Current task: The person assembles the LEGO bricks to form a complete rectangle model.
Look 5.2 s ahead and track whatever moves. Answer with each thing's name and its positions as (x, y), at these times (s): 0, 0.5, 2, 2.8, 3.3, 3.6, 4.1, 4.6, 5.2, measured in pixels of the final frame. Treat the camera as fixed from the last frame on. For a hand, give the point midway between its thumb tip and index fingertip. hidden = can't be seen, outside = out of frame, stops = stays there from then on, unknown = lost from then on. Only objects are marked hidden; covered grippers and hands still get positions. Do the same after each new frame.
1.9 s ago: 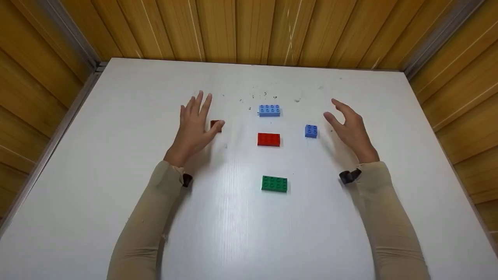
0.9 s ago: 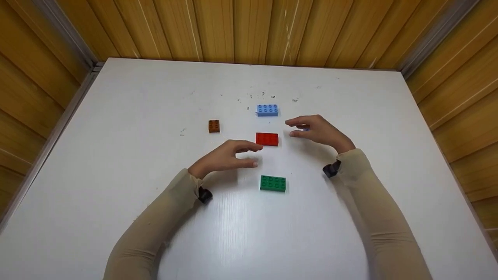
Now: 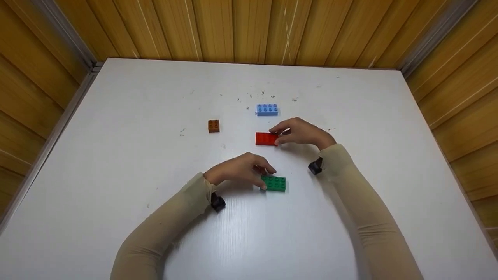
green LEGO plate: (273, 184) (273, 183) (262, 170) (257, 163) (256, 160) (255, 157) (256, 155) stops
red LEGO plate: (266, 138) (266, 139) (272, 143) (277, 145) (279, 147) (279, 147) (280, 149) stops
left hand: (274, 184) (273, 185) (262, 171) (257, 164) (255, 161) (254, 159) (255, 156) stops
right hand: (277, 141) (275, 143) (282, 146) (286, 149) (288, 150) (290, 151) (290, 152) stops

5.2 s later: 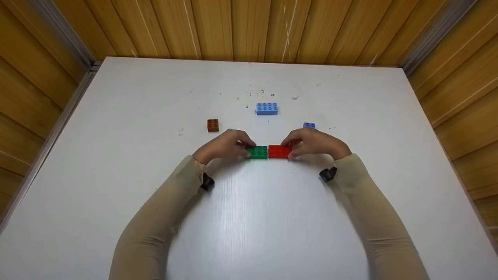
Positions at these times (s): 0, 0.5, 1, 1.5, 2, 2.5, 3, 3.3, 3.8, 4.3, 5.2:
right hand: (289, 155) (289, 156) (289, 156) (288, 156) (286, 149) (286, 133) (282, 119) (280, 114) (278, 111) stops

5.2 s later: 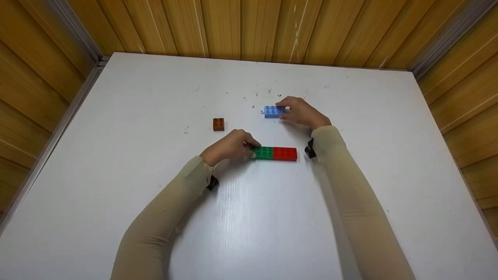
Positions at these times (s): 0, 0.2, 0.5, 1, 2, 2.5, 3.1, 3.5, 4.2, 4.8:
long light blue LEGO brick: (275, 112) (275, 113) (275, 113) (276, 117) (276, 124) (275, 128) (275, 134) (275, 138) (275, 143) (274, 146)
right hand: (282, 114) (282, 116) (282, 117) (283, 120) (284, 128) (284, 133) (284, 139) (284, 143) (285, 148) (285, 151)

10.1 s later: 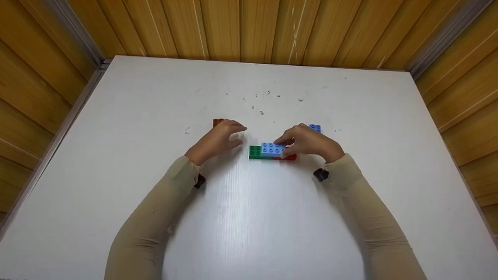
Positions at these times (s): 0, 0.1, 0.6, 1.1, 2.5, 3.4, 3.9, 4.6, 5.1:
small brown LEGO brick: (217, 122) (217, 122) (217, 122) (219, 124) (220, 130) (226, 134) (234, 135) (247, 140) (253, 145)
left hand: (248, 139) (245, 137) (233, 130) (227, 132) (226, 136) (232, 139) (240, 140) (252, 145) (258, 148)

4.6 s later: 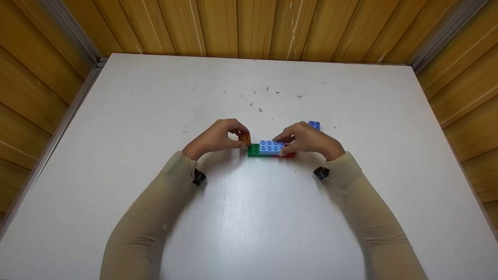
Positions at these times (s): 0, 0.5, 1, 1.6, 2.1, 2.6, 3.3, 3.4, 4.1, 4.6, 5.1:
small brown LEGO brick: (244, 138) (250, 143) stops
left hand: (250, 142) (256, 146) (258, 149) (260, 149) (260, 149) (260, 149) (260, 150) (260, 150) (260, 150) (260, 151) (259, 146)
right hand: (280, 151) (280, 151) (281, 151) (281, 151) (280, 150) (281, 151) (281, 151) (280, 151) (281, 151) (289, 143) (300, 130)

